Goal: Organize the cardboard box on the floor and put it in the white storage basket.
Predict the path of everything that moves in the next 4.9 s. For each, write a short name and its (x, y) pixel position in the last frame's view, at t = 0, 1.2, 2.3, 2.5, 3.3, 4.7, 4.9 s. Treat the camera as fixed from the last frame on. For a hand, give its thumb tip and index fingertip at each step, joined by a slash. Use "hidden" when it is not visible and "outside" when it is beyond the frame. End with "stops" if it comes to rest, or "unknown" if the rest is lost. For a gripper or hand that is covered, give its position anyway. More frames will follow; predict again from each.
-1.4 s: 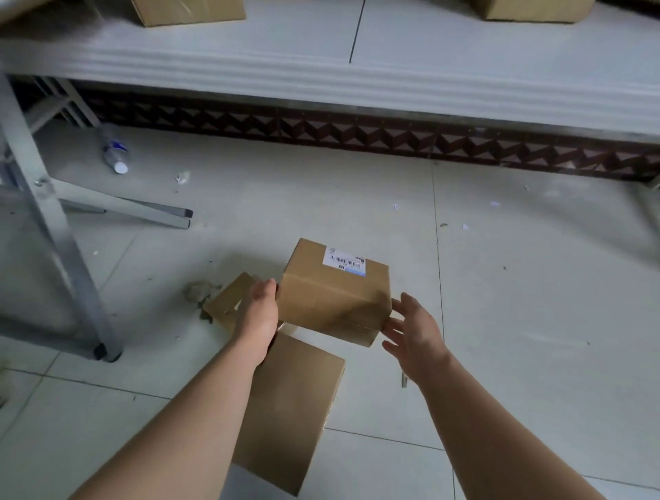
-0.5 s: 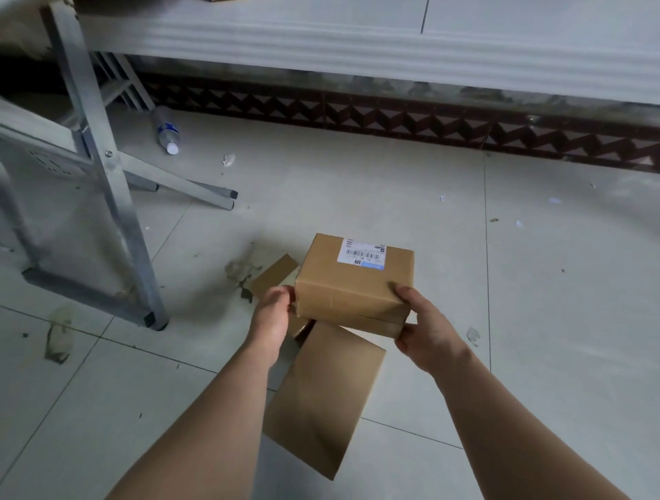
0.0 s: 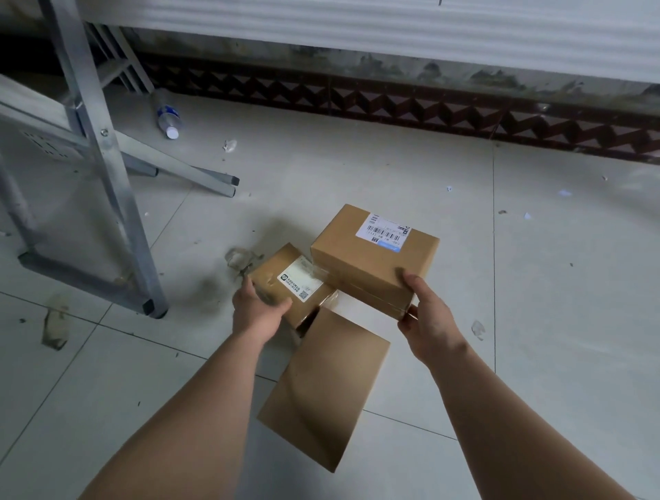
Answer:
cardboard box with blue-white barcode label: (373, 260) (402, 285) (465, 314) (597, 254) hidden hidden hidden
small cardboard box with pale QR label: (292, 286) (298, 255) (482, 203) outside hidden hidden hidden
left hand: (290, 296)/(250, 275) (251, 250)/(252, 256) (381, 216)/(394, 236) (405, 60)/(393, 148) unknown
right hand: (399, 273)/(402, 283) (350, 272)/(341, 252) (556, 259)/(503, 276) outside unknown

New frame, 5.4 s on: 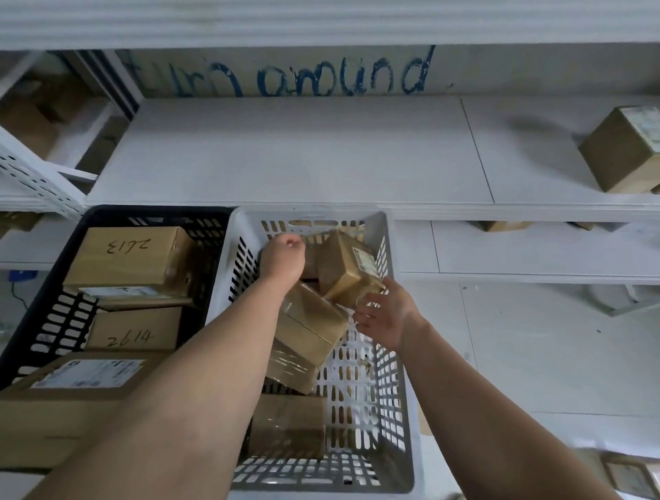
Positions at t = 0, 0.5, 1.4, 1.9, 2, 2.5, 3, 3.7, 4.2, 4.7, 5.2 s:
small cardboard box with pale QR label: (348, 268) (379, 298) hidden hidden hidden hidden hidden hidden hidden hidden hidden
long cardboard box with white and yellow label: (418, 403) (418, 403) (418, 403) (420, 404) (419, 402) (412, 396) (411, 395) (444, 397) (579, 410) (600, 409) (333, 289)
left hand: (300, 240)/(302, 236) (423, 278)/(431, 279) (435, 416)/(438, 420) (414, 401)/(400, 393) (421, 402)/(398, 389) (406, 394)/(395, 393) (387, 399)/(386, 396) (428, 383)/(430, 395) (553, 393)/(557, 407) (568, 372)/(463, 339) (298, 253)/(282, 260)
right hand: (379, 281)/(360, 300) (511, 300)/(480, 313) (517, 417)/(500, 420) (444, 407)/(438, 408) (441, 406)/(432, 409) (438, 396)/(427, 398) (438, 400)/(425, 397) (473, 394)/(459, 390) (615, 398)/(594, 390) (634, 354)/(595, 349) (379, 278)/(364, 278)

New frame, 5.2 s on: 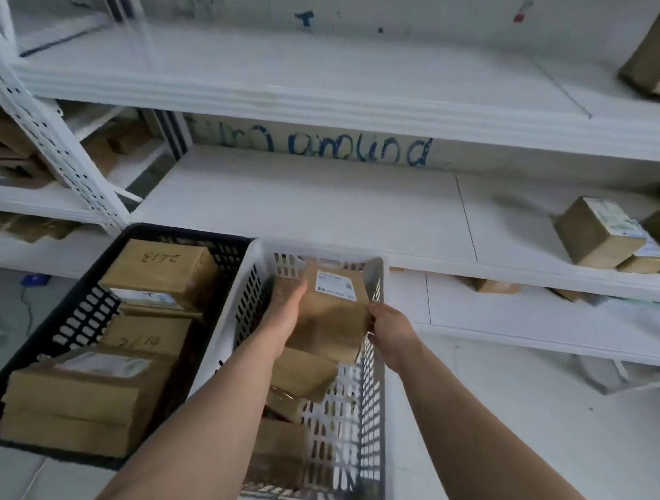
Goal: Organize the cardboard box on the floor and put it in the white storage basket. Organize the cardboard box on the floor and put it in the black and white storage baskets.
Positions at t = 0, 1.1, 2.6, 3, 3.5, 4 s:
left hand: (305, 277)/(290, 285) (392, 309)/(396, 305) outside outside outside outside
right hand: (370, 309)/(357, 308) (462, 358)/(460, 345) outside outside outside outside

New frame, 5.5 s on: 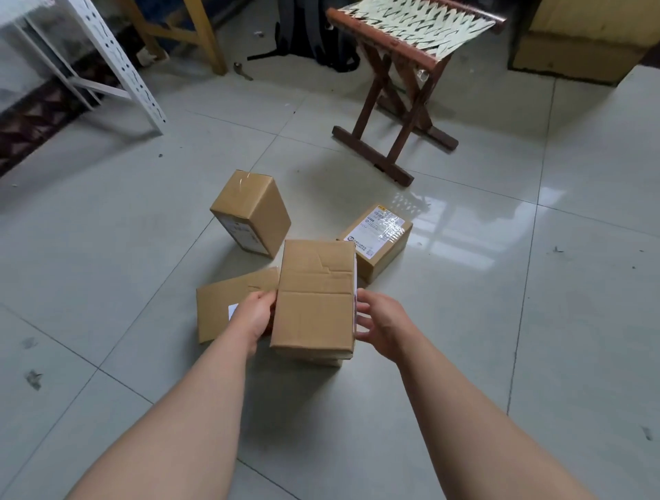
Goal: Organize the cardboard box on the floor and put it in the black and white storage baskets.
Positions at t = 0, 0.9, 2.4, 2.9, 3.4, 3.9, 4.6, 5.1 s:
cardboard box with creased face: (316, 299) (397, 299) (433, 325) (441, 319) (450, 321) (442, 302) hidden hidden
cardboard box marked 2617: (319, 303) (319, 303) (370, 315) (377, 306) (382, 313) (366, 286) hidden hidden
left hand: (278, 291)/(284, 300) (343, 298)/(349, 314) (341, 300)/(343, 304) (365, 282)/(370, 310) (360, 307)/(350, 317) (356, 291)/(354, 291) unknown
right hand: (353, 294)/(343, 298) (422, 285)/(404, 293) (440, 304)/(442, 328) (454, 309)/(452, 322) (461, 308)/(465, 321) (457, 294)/(447, 301) unknown

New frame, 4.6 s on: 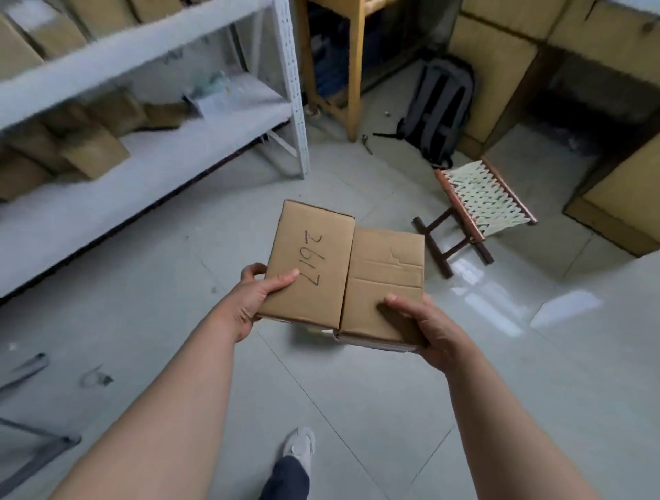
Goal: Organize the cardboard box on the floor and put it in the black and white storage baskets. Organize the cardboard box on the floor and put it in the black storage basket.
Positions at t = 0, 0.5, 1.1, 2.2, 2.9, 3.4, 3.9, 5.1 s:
cardboard box with creased face: (383, 287) outside hidden outside outside outside outside hidden
right hand: (380, 305)/(385, 287) outside unknown

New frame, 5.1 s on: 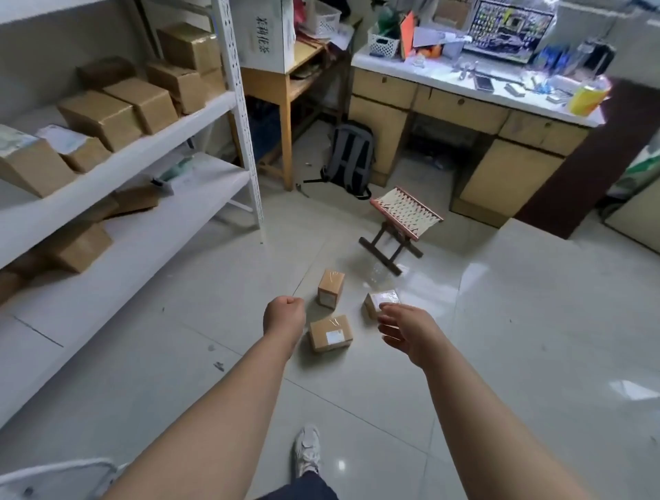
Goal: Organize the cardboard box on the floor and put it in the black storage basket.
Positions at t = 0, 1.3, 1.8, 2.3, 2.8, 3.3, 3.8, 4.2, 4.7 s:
taped cardboard box with small hole: (330, 333) (330, 333) (330, 333) (330, 333) (324, 325) (318, 311) (328, 321) stops
left hand: (297, 306)/(302, 310) (317, 284)/(312, 282) (319, 295)/(320, 294) (312, 304)/(307, 301) (302, 318)/(305, 322) (297, 302)/(297, 308) (307, 314)/(309, 315) (317, 315)/(319, 316) (313, 306)/(304, 307)
right hand: (383, 310)/(377, 308) (344, 283)/(344, 283) (349, 291)/(351, 287) (345, 295)/(343, 296) (340, 310)/(342, 316) (335, 299)/(337, 301) (345, 307)/(343, 309) (351, 308)/(350, 311) (342, 301)/(340, 298)

